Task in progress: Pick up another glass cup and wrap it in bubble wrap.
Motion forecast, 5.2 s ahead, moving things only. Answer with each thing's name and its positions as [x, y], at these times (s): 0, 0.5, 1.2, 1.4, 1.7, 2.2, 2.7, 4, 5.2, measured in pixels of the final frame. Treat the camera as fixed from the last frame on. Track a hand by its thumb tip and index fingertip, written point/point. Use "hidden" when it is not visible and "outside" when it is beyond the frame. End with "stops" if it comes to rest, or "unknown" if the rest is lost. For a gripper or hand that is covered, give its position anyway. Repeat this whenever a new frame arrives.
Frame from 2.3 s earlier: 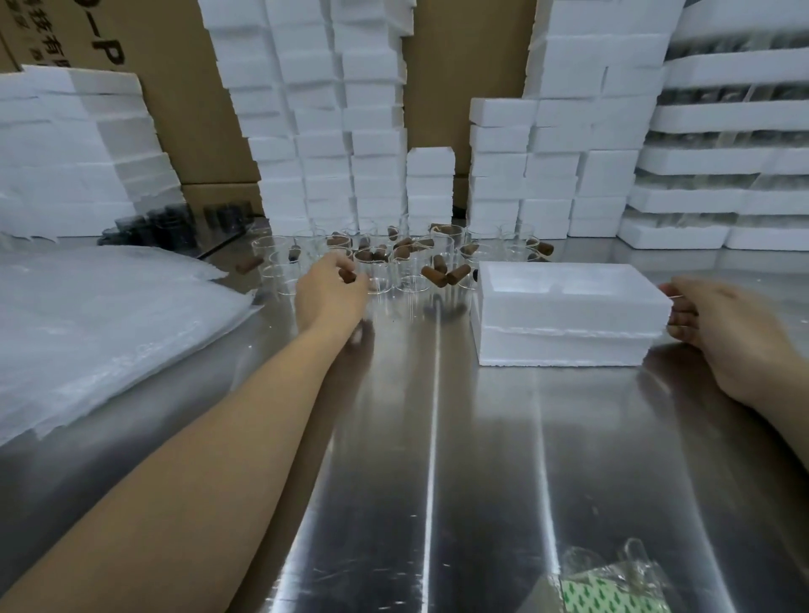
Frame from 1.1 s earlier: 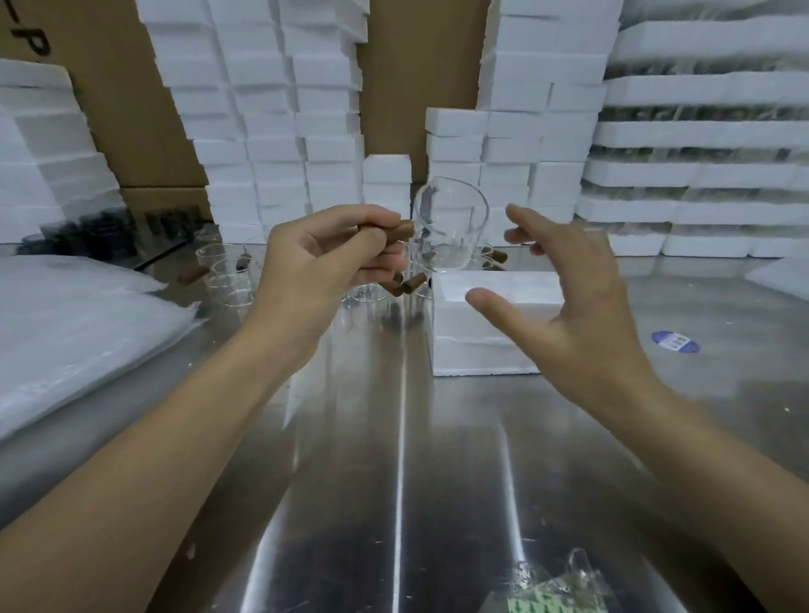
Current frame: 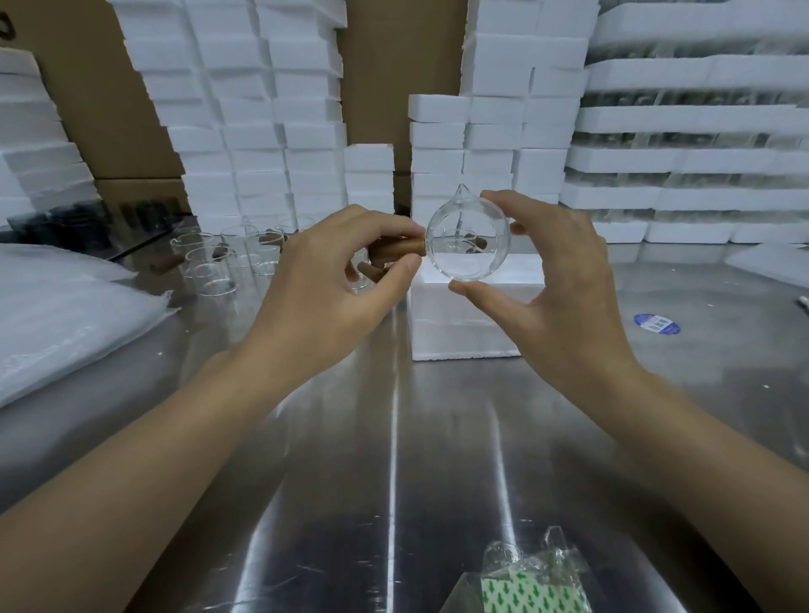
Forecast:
glass cup with wooden handle: [464, 238] [447, 225] [449, 232] [450, 233] [437, 213] [437, 199] [458, 200] [483, 206] [496, 206]
clear bubble wrap bag: hidden hidden hidden hidden hidden hidden hidden [296, 217] [276, 329]
left hand: [406, 260]/[418, 238] [390, 223]/[405, 241] [378, 221]/[403, 274] [382, 225]/[417, 264] [376, 223]/[409, 260] [437, 248]/[449, 257] [443, 258]/[445, 251] [306, 239]/[314, 181] [378, 350]/[365, 325]
right hand: [459, 285]/[490, 206] [451, 288]/[497, 186] [457, 279]/[488, 205] [459, 280]/[488, 199] [460, 262]/[490, 236] [450, 261]/[433, 245] [452, 273]/[448, 255] [484, 268]/[487, 247] [499, 265]/[494, 256]

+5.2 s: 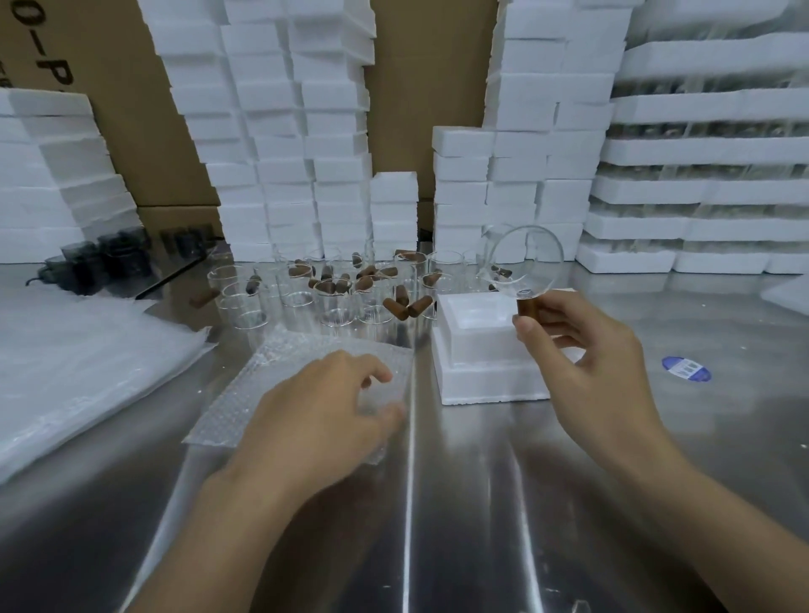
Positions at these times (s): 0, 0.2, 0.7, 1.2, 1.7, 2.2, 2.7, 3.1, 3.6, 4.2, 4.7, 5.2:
glass cup with wooden handle: [522, 263] [509, 268] [460, 293] [450, 283] [469, 317] [460, 293] [459, 271] [456, 307] [447, 323] [460, 304] [470, 315] [465, 313]
clear bubble wrap bag: [310, 379] [311, 376] [343, 393] [368, 392] [392, 402] [389, 373] [394, 362] [391, 464] stops
left hand: [406, 401]/[392, 370] [377, 400]/[376, 399] [345, 380]/[352, 393] [367, 360]/[370, 365] [381, 378]/[382, 382] [368, 347]/[365, 358] [376, 337]/[371, 349] [434, 386]/[412, 298] [467, 369]/[436, 280] [477, 350]/[420, 269] [482, 359]/[454, 299] [476, 362]/[442, 274]
right hand: [525, 320]/[520, 311] [517, 325]/[511, 312] [497, 350]/[480, 338] [477, 344]/[458, 346] [473, 376]/[492, 369] [475, 355]/[452, 355] [490, 350]/[463, 341] [520, 330]/[500, 366] [508, 295]/[495, 324] [462, 373]/[473, 276] [462, 378]/[464, 274] [454, 364]/[456, 244]

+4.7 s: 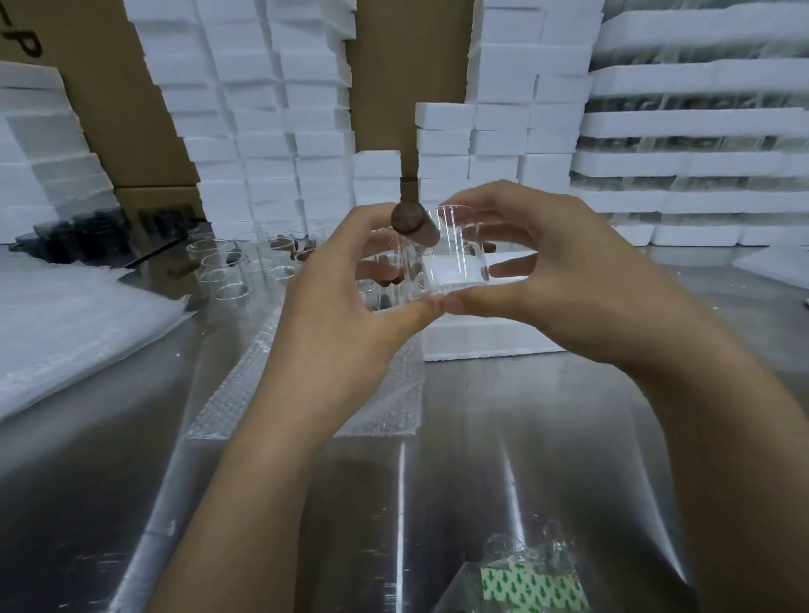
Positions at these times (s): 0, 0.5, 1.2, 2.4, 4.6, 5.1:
glass cup with wooden handle: [442, 249] [438, 250] [389, 225] [422, 248] [393, 244] [402, 239]
clear bubble wrap bag: [373, 394] [373, 394] [373, 394] [367, 314] [445, 241] [450, 242]
left hand: [455, 294]/[426, 234] [449, 298]/[415, 212] [432, 242]/[374, 176] [355, 287]/[353, 318] [402, 217]/[406, 204] [407, 215]/[410, 212]
right hand: [434, 309]/[437, 211] [428, 300]/[428, 180] [433, 150]/[438, 148] [445, 262]/[450, 300] unknown

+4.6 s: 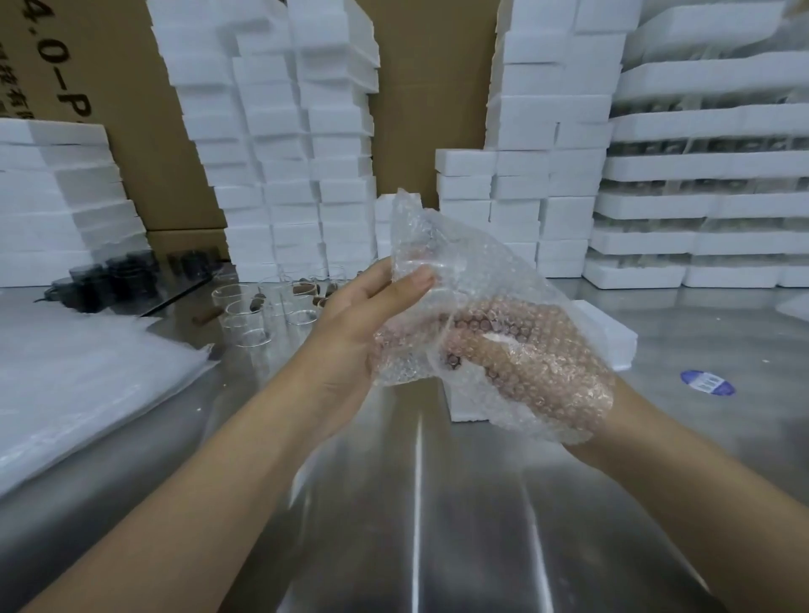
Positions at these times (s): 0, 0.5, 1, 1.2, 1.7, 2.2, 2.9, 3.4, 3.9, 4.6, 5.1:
glass cup with wooden handle: [423, 303] [432, 298] [413, 294] [409, 296] [409, 303] [431, 307] [435, 312] [436, 318] [424, 326] [421, 328] [421, 333]
clear bubble wrap bag: [487, 316] [493, 318] [475, 312] [479, 309] [467, 304] [470, 311] [447, 320] [443, 340] [430, 339] [419, 344] [425, 353]
left hand: [434, 280]/[435, 261] [441, 281]/[438, 268] [409, 260]/[426, 268] [397, 258]/[417, 271] [403, 261]/[426, 279] [436, 275]/[440, 280] [421, 273]/[455, 297] [430, 270]/[454, 267] [401, 262]/[464, 296] [415, 259]/[436, 286] [443, 276]/[447, 285]

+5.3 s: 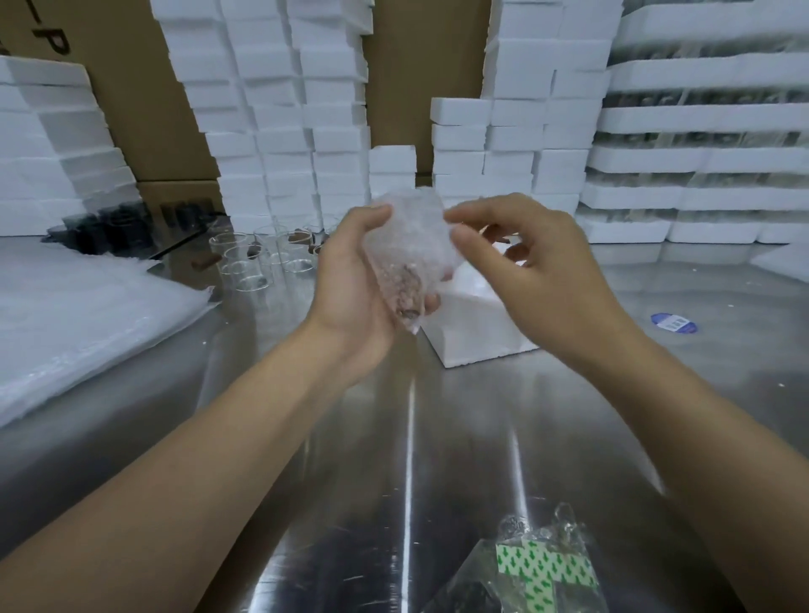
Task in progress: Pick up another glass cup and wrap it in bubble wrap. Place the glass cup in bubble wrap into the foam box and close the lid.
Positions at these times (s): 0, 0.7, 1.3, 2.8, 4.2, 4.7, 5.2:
glass cup with wooden handle: [410, 246] [244, 199] [389, 242] [392, 301] [396, 311] [400, 337] [400, 337]
clear bubble wrap bag: [411, 250] [254, 198] [412, 241] [405, 298] [408, 306] [412, 328] [412, 328]
white foam box base: [487, 291] [378, 263] [423, 328] [415, 342] [420, 353] stops
white foam box lid: [480, 344] [480, 344] [480, 344] [480, 344] [537, 206] [443, 205] [433, 260]
left hand: [395, 209]/[434, 220] [269, 180]/[280, 208] [417, 268]/[393, 224] [401, 322]/[390, 279] [434, 314]/[416, 281] [430, 279]/[369, 172] [407, 281]/[386, 205]
right hand: [459, 233]/[449, 225] [437, 316]/[419, 307] [519, 299]/[480, 329] [452, 325]/[454, 290] [532, 252]/[538, 247] [530, 228]/[487, 189] [525, 230]/[498, 263]

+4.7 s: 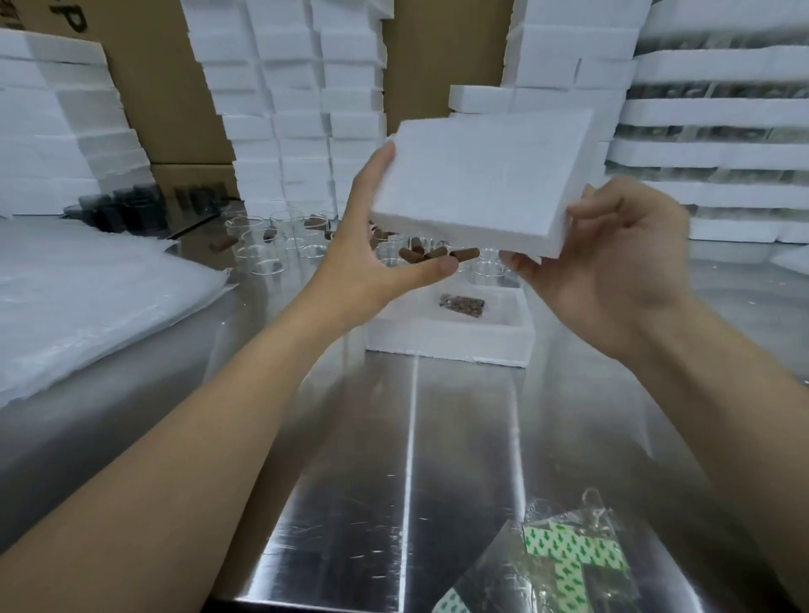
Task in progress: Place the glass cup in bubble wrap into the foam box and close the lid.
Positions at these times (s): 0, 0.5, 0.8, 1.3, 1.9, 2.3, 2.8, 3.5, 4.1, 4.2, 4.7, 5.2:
white foam box lid: [487, 181] [468, 240] [461, 272] [456, 285] [451, 284] [448, 276] [444, 280] [446, 285] stops
left hand: [457, 262]/[398, 153] [434, 263]/[412, 187] [432, 297]/[420, 226] [417, 296]/[420, 230] [409, 299]/[413, 224] [408, 299]/[408, 220] [405, 309]/[409, 227] [393, 247]/[403, 232] [398, 252]/[399, 232] [397, 244]/[397, 236] [397, 259]/[397, 236] [393, 254]/[398, 243]
right hand: [565, 211]/[521, 170] [554, 216]/[523, 250] [535, 246]/[538, 276] [528, 251]/[542, 275] [520, 254]/[525, 279] [526, 239]/[504, 259] [514, 252]/[501, 246] [515, 263]/[508, 272] [513, 259]/[502, 248] [514, 262]/[504, 250] [508, 267]/[504, 262] [513, 254]/[503, 261]

